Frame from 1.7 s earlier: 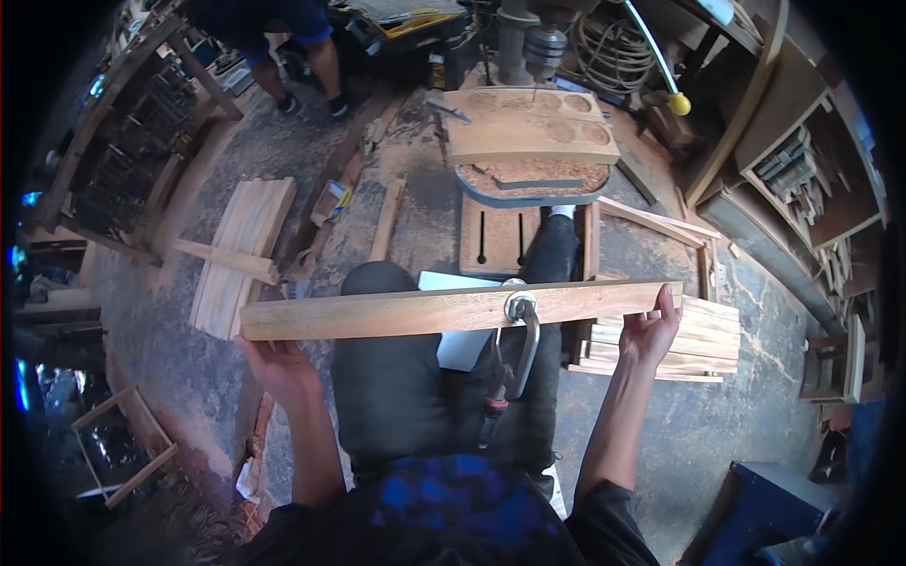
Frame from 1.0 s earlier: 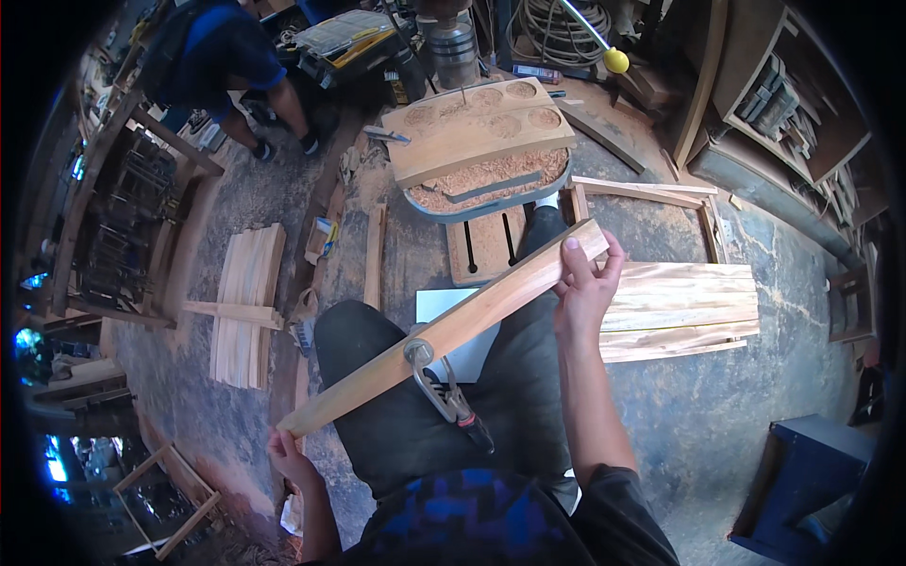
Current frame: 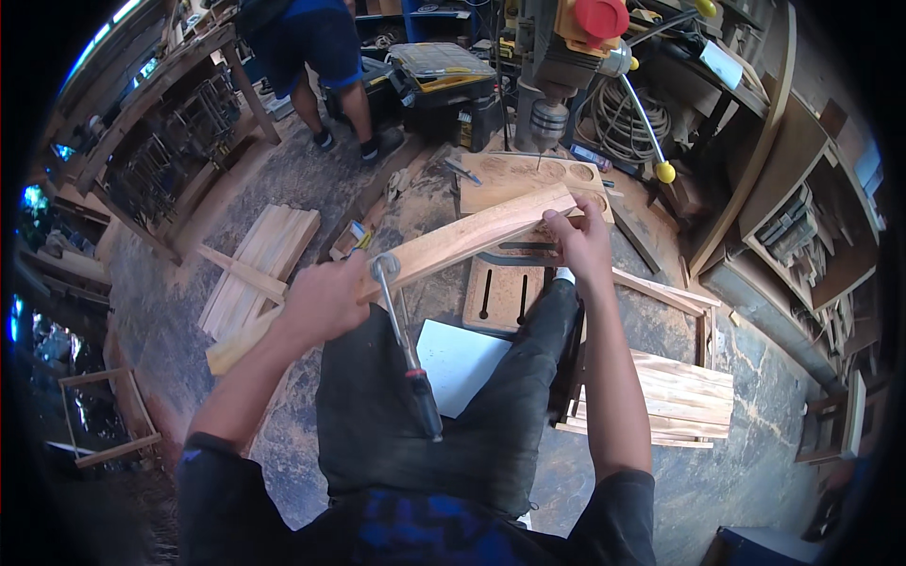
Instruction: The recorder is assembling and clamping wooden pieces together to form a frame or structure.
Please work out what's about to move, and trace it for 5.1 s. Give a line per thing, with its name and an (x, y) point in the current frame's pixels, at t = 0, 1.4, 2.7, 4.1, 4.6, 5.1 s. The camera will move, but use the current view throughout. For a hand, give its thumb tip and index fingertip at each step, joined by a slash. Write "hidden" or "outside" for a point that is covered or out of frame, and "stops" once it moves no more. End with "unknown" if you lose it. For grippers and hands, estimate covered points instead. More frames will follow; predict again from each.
pair of stacked wooden slats: (403, 263) (399, 233) stops
red-handled locking C-clamp: (411, 361) (419, 309) stops
left hand: (363, 303)/(357, 270) (370, 268)/(369, 232) (370, 266)/(368, 230) (371, 260)/(369, 235) (368, 261)/(368, 223) (367, 266)/(368, 223)
right hand: (549, 213)/(567, 199) (701, 4)/outside (710, 31)/(721, 30) (625, 116)/(637, 107) (685, 143)/(684, 128) (706, 13)/(707, 6)

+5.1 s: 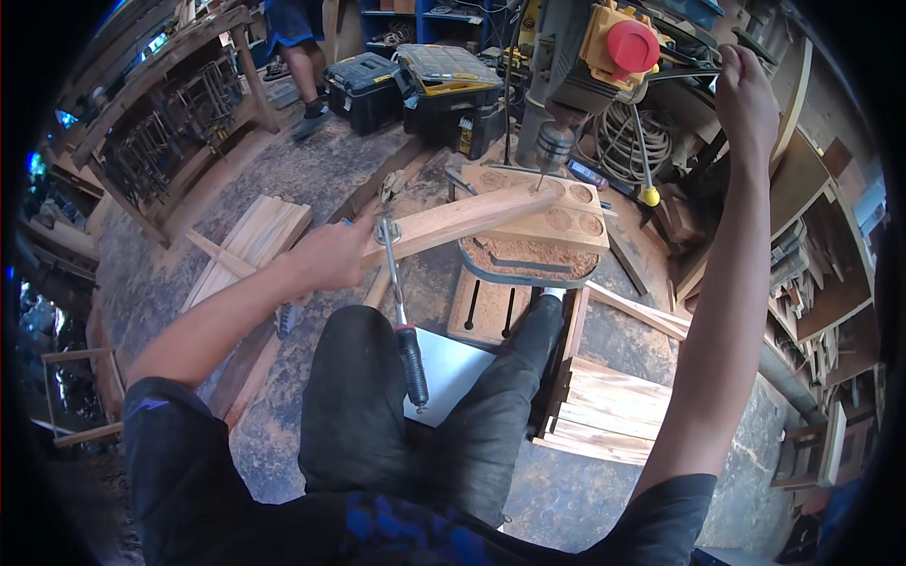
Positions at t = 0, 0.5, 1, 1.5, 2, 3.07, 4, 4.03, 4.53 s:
pair of stacked wooden slats: (394, 238) (367, 274) (310, 244) (317, 218) (346, 310) (357, 292) (366, 246) stops
red-handled locking C-clamp: (402, 317) (368, 358) (289, 317) (265, 289) (280, 304) (304, 256) (337, 217) (336, 217) (344, 207)
left hand: (358, 273)/(361, 229) (328, 303)/(330, 265) (282, 199)/(296, 178) (348, 371)/(323, 328) (299, 387)/(283, 349) (297, 336)/(298, 300) (317, 281)/(325, 244) (317, 279)/(325, 243) (328, 270)/(328, 244)
right hand: (727, 51)/(729, 43) (695, 118)/(699, 96) (418, 400)/(423, 340) (301, 400)/(325, 366) (518, 304)/(541, 252) (640, 206)/(640, 190) (716, 39)/(727, 30) stops

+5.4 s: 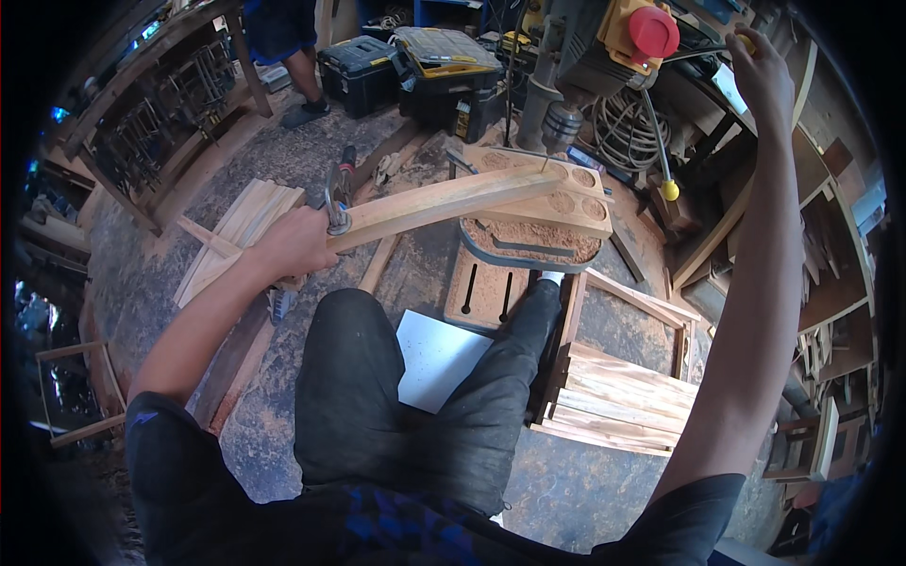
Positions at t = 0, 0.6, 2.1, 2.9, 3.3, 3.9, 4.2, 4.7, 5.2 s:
pair of stacked wooden slats: (364, 222) (364, 222) (370, 222) (369, 221) (369, 222) (360, 240) (355, 314) (340, 360) (412, 433)
red-handled locking C-clamp: (340, 190) (341, 188) (340, 186) (340, 188) (341, 186) (328, 208) (297, 293) (381, 427) (438, 485)
left hand: (326, 253)/(318, 233) (323, 256)/(326, 223) (325, 255)/(330, 221) (325, 256)/(331, 222) (326, 255)/(327, 226) (312, 277)/(313, 248) (285, 372)/(292, 325) (286, 462)/(317, 424) (384, 464)/(402, 471)
right hand: (730, 33)/(741, 29) (734, 37)/(744, 33) (652, 167)/(656, 157) (642, 162)/(651, 152) (723, 121)/(723, 108) (746, 121)/(754, 106) (726, 283)/(733, 265) (431, 428)/(420, 397) (509, 538)/(481, 515)

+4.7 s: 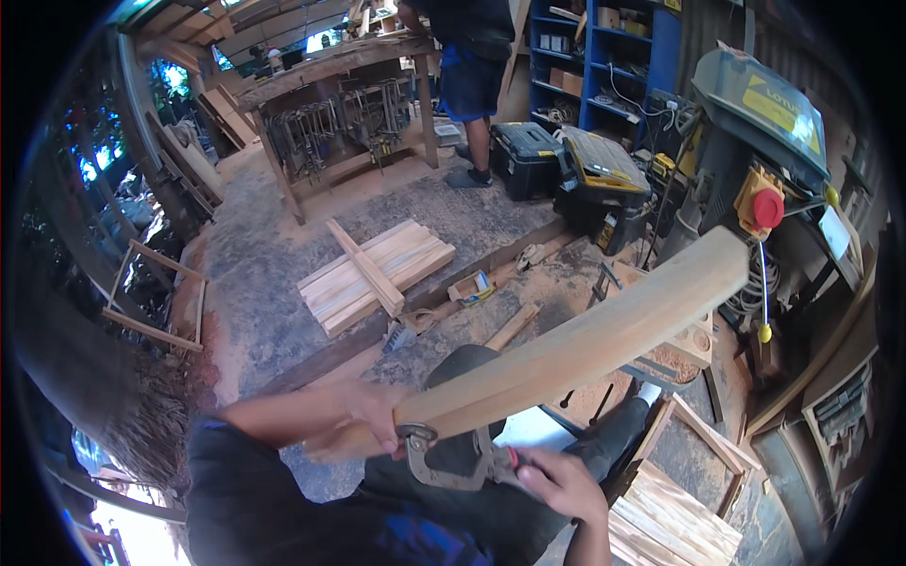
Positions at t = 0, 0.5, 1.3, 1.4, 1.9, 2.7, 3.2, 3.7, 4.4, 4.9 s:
pair of stacked wooden slats: (474, 396) (495, 481) (535, 491) (560, 484) (619, 517) (606, 522) (509, 504) (503, 493) (577, 461) (586, 465)
red-handled locking C-clamp: (484, 460) (500, 527) (546, 484) (552, 491) (677, 533) (673, 564) (564, 481) (535, 458) (538, 474) (542, 467)
left hand: (385, 455)/(425, 439) (459, 495)/(467, 509) (474, 490)/(461, 478) (496, 475)/(493, 464) (526, 481)/(538, 465) (545, 469)/(556, 460) (571, 420)/(570, 452) (548, 412)/(556, 431) (552, 465)/(568, 461) (558, 463)/(550, 464)
right hand: (527, 474)/(526, 448) outside/(525, 563) (548, 492)/(557, 481) (553, 499)/(563, 487) outside/(729, 536) (758, 522)/(718, 562) (608, 413)/(578, 456) (559, 418)/(563, 413) (534, 487)/(548, 474) (562, 463)/(549, 479)

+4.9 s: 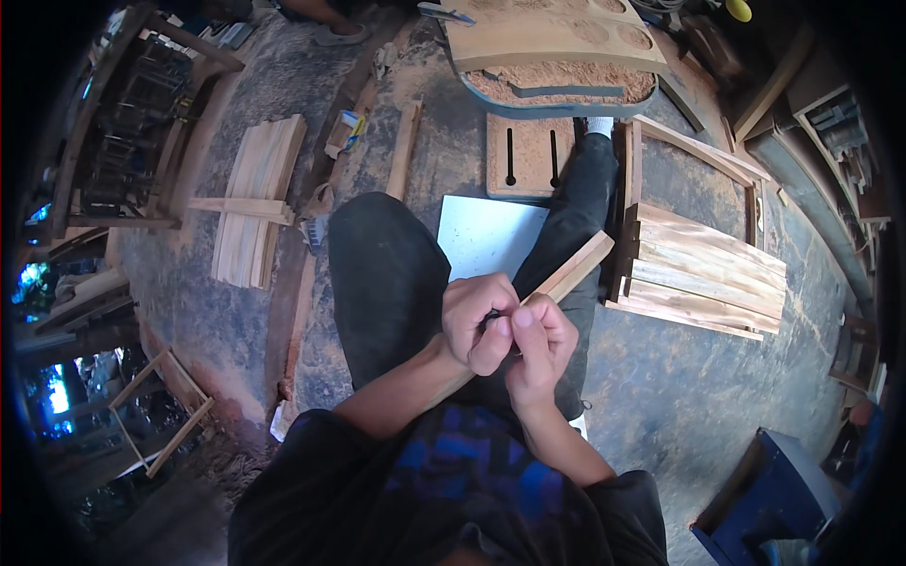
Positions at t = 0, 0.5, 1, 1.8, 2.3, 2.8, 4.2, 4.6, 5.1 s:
pair of stacked wooden slats: (559, 283) (482, 353) (499, 344) (575, 298) (666, 240) (712, 197) (708, 221) stops
red-handled locking C-clamp: (495, 323) (478, 327) (437, 239) (499, 256) (505, 242) stops
left hand: (509, 314)/(505, 310) (438, 256)/(446, 275) (385, 157)/(397, 183) (538, 242)/(521, 252) (536, 269)/(529, 224) (632, 192)/(624, 167) (598, 207)/(604, 196) (381, 164)/(376, 162) (404, 199)/(384, 196)
right hand: (518, 306)/(516, 332) (533, 316)/(504, 326) (541, 342)/(518, 310) (632, 283)/(621, 270) (721, 247)/(719, 241) (685, 273)/(696, 263) (630, 331)/(630, 327) (602, 258)/(603, 252) (607, 263)/(608, 258)

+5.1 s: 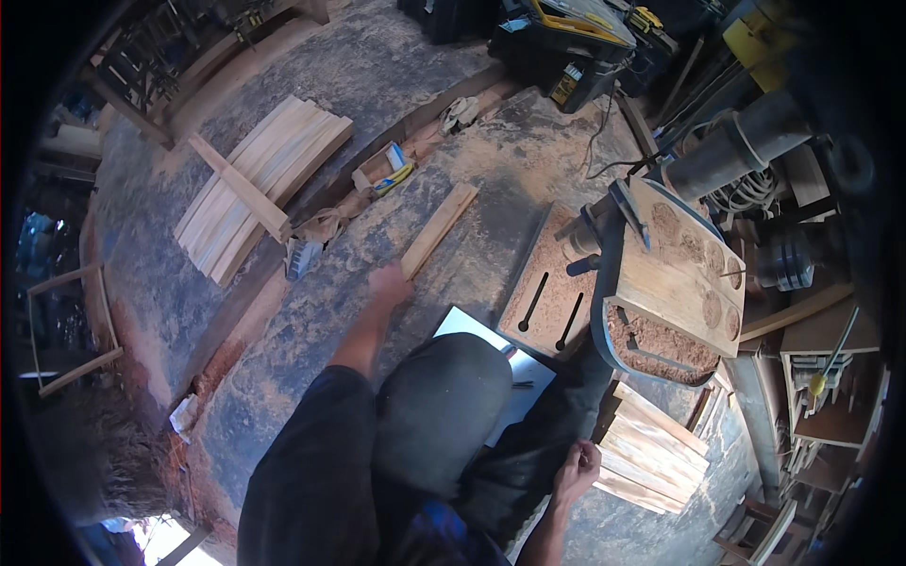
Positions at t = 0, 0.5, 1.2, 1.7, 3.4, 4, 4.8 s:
pair of stacked wooden slats: (422, 250) (377, 383) (483, 514) (486, 512) (500, 508) (500, 506) (467, 496)
left hand: (413, 284)/(394, 267) (339, 451)/(336, 419) (427, 517)/(416, 503) (437, 518)/(428, 504) (477, 524)/(466, 510) (481, 526)/(466, 513) (411, 536)/(400, 504)
right hand: (578, 447)/(581, 443) (560, 455)/(582, 431) (588, 463)/(606, 441) (590, 458)/(605, 440) (663, 436)/(666, 424) (662, 441)/(665, 427) (654, 446)/(648, 410)

